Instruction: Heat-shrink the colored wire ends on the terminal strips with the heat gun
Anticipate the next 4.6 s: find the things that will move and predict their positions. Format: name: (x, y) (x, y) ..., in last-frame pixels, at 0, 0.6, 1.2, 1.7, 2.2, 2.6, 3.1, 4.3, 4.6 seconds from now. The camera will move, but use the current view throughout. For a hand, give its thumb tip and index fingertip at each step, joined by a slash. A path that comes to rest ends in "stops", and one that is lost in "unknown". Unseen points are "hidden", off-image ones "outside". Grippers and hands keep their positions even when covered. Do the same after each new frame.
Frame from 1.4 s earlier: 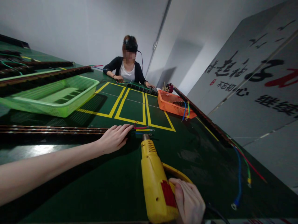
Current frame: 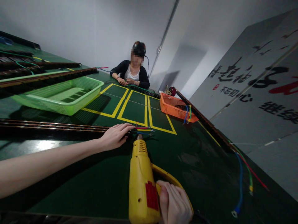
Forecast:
yellow heat gun: (142, 180) (156, 175) (156, 174) (150, 177) (138, 179) (139, 179) (156, 171) (143, 177) (150, 175)
left hand: (127, 136)/(135, 128) (126, 137)/(135, 133) (132, 127)/(130, 130) (133, 124)/(130, 129) (132, 123)/(130, 127) (133, 130)/(130, 129) (132, 135)/(137, 126) stops
right hand: (164, 189)/(156, 184) (175, 183)/(170, 179) (170, 185)/(165, 169) (166, 183)/(161, 171) (154, 188)/(150, 173) (158, 182)/(148, 179) (173, 175)/(165, 171) (159, 177)/(152, 181) (165, 175)/(159, 175)

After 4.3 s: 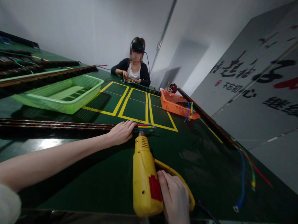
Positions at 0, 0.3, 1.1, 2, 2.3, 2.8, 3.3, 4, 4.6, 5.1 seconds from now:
yellow heat gun: (145, 174) (152, 172) (151, 169) (146, 174) (155, 167) (155, 168) (141, 174) (153, 166) (149, 166) (138, 172)
long dark terminal strip with colored wires: (71, 127) (69, 127) (66, 126) (61, 126) (60, 126) (62, 126) (61, 126) (59, 126) (60, 126) (62, 126)
right hand: (161, 174)/(154, 178) (167, 172)/(160, 172) (169, 177)/(162, 169) (162, 174)/(155, 173) (171, 171)/(166, 166) (172, 173)/(165, 171) (158, 183)/(152, 175) (168, 168)/(164, 164) (164, 175)/(160, 166) (156, 177)/(151, 173)

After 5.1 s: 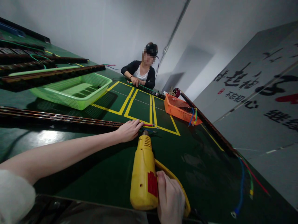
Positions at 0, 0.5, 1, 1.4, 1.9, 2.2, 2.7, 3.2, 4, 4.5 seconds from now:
yellow heat gun: (144, 170) (158, 166) (158, 165) (147, 170) (152, 167) (160, 162) (153, 166) (147, 168) (159, 164) (138, 171)
right hand: (162, 177)/(156, 173) (174, 170)/(168, 166) (174, 173)/(168, 168) (164, 175)/(157, 176) (168, 170)/(161, 168) (175, 166)/(169, 165) (169, 171)/(163, 168) (163, 172)/(156, 170) (175, 171)/(169, 168) (157, 176)/(149, 176)

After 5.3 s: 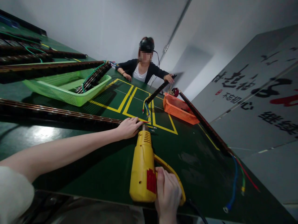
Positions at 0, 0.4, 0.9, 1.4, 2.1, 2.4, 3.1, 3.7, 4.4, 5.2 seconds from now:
yellow heat gun: (143, 165) (146, 170) (157, 167) (147, 168) (154, 167) (157, 167) (141, 166) (155, 164) (140, 167) (150, 145)
long dark terminal strip with colored wires: (72, 116) (75, 118) (76, 118) (77, 118) (80, 118) (80, 118) (79, 119) (78, 118) (79, 119) (81, 120)
left hand: (139, 129)/(143, 123) (141, 130)/(143, 126) (141, 128)/(142, 126) (139, 131)/(143, 126) (139, 131)/(143, 126) (139, 131)/(143, 126) (141, 131)/(142, 126) (139, 131)/(143, 126) (140, 132)/(143, 126) (162, 176)/(166, 173)
right hand: (160, 171)/(153, 171) (164, 176)/(156, 175) (174, 175)/(167, 172) (165, 173)/(158, 172) (171, 174)/(165, 171) (174, 174)/(167, 171) (158, 172)/(152, 172) (172, 171)/(166, 169) (157, 173)/(151, 170) (143, 182)/(152, 163)

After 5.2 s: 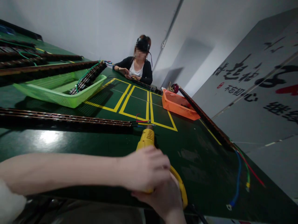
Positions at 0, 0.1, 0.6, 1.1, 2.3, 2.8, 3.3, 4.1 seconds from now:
yellow heat gun: (146, 143) (143, 160) (144, 163) (130, 161) (137, 163) (137, 163) (143, 158) (139, 159)
left hand: (157, 174)/(162, 171) (163, 223)/(170, 223) (149, 138)/(151, 135) (137, 122)/(136, 122) (136, 115)/(135, 123) (135, 117)/(136, 122) stops
right hand: (139, 181)/(149, 161) (138, 182)/(149, 161) (130, 191)/(154, 153) (114, 195)/(144, 150) (121, 201)/(149, 153) (123, 197)/(150, 153) (128, 188)/(155, 150) (125, 190)/(152, 151)

